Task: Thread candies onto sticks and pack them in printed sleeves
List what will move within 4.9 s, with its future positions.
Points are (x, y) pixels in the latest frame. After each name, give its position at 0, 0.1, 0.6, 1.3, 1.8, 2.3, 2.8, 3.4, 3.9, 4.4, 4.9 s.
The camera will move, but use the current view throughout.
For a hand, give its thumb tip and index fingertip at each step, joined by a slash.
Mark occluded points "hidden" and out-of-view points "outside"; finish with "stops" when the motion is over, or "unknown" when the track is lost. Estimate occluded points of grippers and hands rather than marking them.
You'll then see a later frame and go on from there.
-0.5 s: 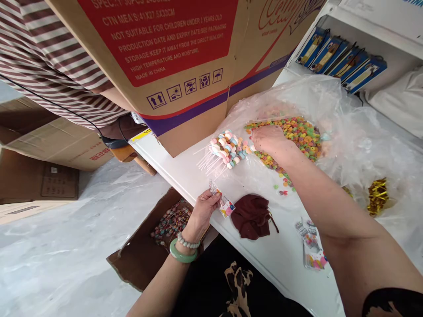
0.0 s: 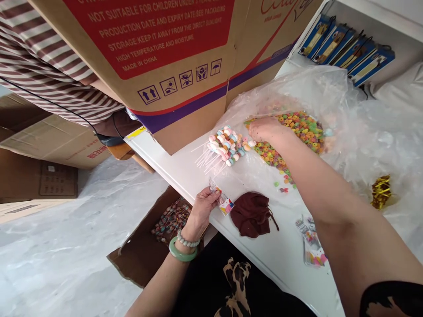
clear printed candy sleeve: (222, 200) (222, 200) (223, 200) (273, 222) (283, 238) (269, 221) (273, 222) (269, 219) (267, 223) (276, 227) (275, 224)
pastel candy skewer: hidden (246, 144) (274, 165) (282, 236) (291, 247) (310, 263) (306, 256) (297, 255) (292, 255) (289, 254) (279, 247)
left hand: (222, 192)/(221, 190) (223, 192)/(222, 191) (220, 193)/(217, 194) (283, 228)/(274, 219) (287, 231)/(277, 226) (265, 213)/(265, 216) (270, 213)/(269, 219) (266, 211)/(264, 213) (271, 217)/(263, 216) (286, 228)/(274, 221) (282, 229)/(275, 227)
right hand: (245, 132)/(250, 133) (242, 134)/(246, 133) (276, 169)/(277, 172) (293, 255)/(288, 254) (297, 262)/(293, 262) (321, 288)/(315, 287) (322, 283)/(310, 277) (314, 284)/(302, 279) (312, 283)/(299, 275) (304, 278)/(298, 276) (290, 270)/(286, 270)

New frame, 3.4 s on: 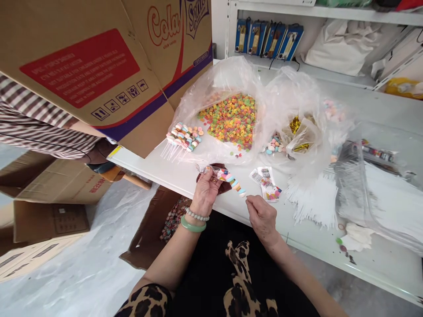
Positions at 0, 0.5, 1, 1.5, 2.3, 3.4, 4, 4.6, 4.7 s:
pastel candy skewer: (238, 188) (236, 190) (235, 191) (231, 191) (231, 190) (228, 188) (231, 189) (228, 186) (229, 186)
left hand: (211, 168)/(211, 170) (210, 167)/(208, 170) (217, 169)/(215, 170) (218, 172)/(220, 176) (225, 176)/(225, 182) (219, 174)/(216, 173) (226, 177)/(224, 180) (220, 173)/(219, 172) (214, 168)/(218, 171)
right hand: (251, 202)/(245, 203) (250, 202)/(244, 201) (247, 202)/(244, 203) (239, 202)/(240, 205) (239, 202)/(239, 202) (235, 201)/(235, 201) (237, 199)/(237, 202) (239, 195)/(235, 198) (239, 195)/(236, 198)

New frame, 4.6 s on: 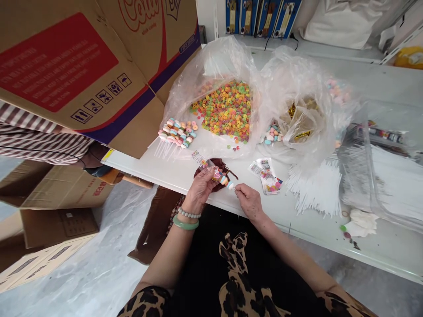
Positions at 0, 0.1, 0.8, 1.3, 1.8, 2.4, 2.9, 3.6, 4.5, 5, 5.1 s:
clear printed candy sleeve: (207, 166) (208, 167) (206, 166) (207, 169) (212, 165) (215, 166) (215, 169) (208, 172) (213, 170) (216, 172) (217, 171)
left hand: (216, 169)/(216, 168) (210, 164)/(215, 167) (210, 165)/(214, 168) (212, 166)/(212, 171) (212, 165)/(220, 169) (219, 172)/(224, 173) (221, 173)/(224, 177) (212, 167)/(210, 169) (219, 171)/(217, 169) (226, 176)/(225, 174) (228, 177)/(227, 176)
right hand: (238, 190)/(234, 193) (238, 190)/(235, 193) (238, 191)/(236, 193) (238, 191)/(236, 194) (236, 192)/(235, 194) (232, 197)/(233, 198) (236, 195)/(232, 197) (236, 191)/(234, 194) (239, 193)/(233, 191) (235, 195)/(235, 194) (233, 194)/(233, 194)

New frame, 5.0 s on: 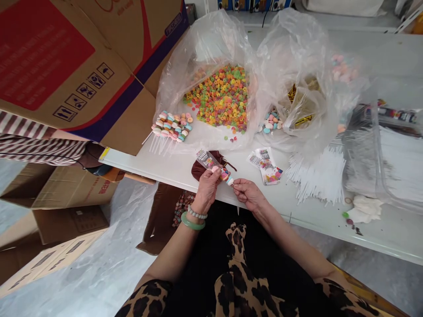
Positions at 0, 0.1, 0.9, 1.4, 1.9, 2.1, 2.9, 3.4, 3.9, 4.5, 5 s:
clear printed candy sleeve: (211, 165) (213, 164) (218, 164) (212, 166) (212, 166) (211, 166) (222, 164) (213, 166) (211, 167) stops
left hand: (222, 168)/(222, 167) (224, 170)/(223, 168) (218, 164)/(226, 169) (213, 161)/(215, 161) (220, 166)/(222, 165) (227, 172)/(225, 169) (226, 178)/(226, 176) (221, 169)/(221, 169) (224, 171)/(228, 171) (221, 172)/(229, 171) (226, 173)/(235, 172)

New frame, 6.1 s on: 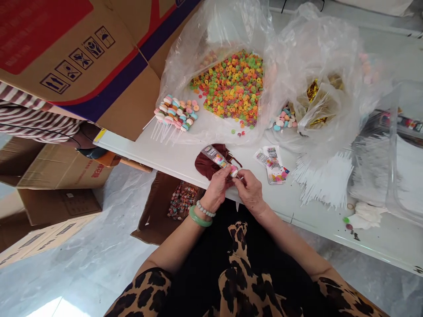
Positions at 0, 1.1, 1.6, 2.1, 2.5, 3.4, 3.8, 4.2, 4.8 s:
left hand: (231, 164)/(234, 169) (238, 169)/(235, 167) (232, 166)/(231, 168) (232, 166)/(230, 165) (236, 169)/(233, 168) (232, 172)/(232, 174) (231, 172)/(229, 177) (235, 177)/(229, 183) (229, 177)/(227, 177)

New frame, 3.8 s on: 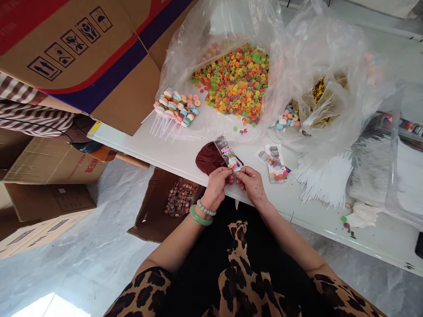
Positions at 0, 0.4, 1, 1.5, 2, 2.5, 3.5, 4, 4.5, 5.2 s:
clear printed candy sleeve: (227, 154) (219, 157) (224, 156) (229, 153) (227, 153) (224, 157) (225, 157) (217, 160) (225, 164) (221, 175)
pastel candy skewer: (233, 164) (229, 166) (231, 166) (236, 161) (233, 163) (230, 166) (232, 165) (225, 168) (232, 174) (227, 185)
right hand: (236, 172)/(238, 177) (236, 172)/(237, 178) (236, 174)/(238, 176) (239, 164)/(241, 171) (238, 171)/(238, 175) (235, 174)/(236, 176) (239, 174)/(236, 177) (238, 180)/(234, 178) (238, 196)/(230, 191) (234, 195)/(232, 195)

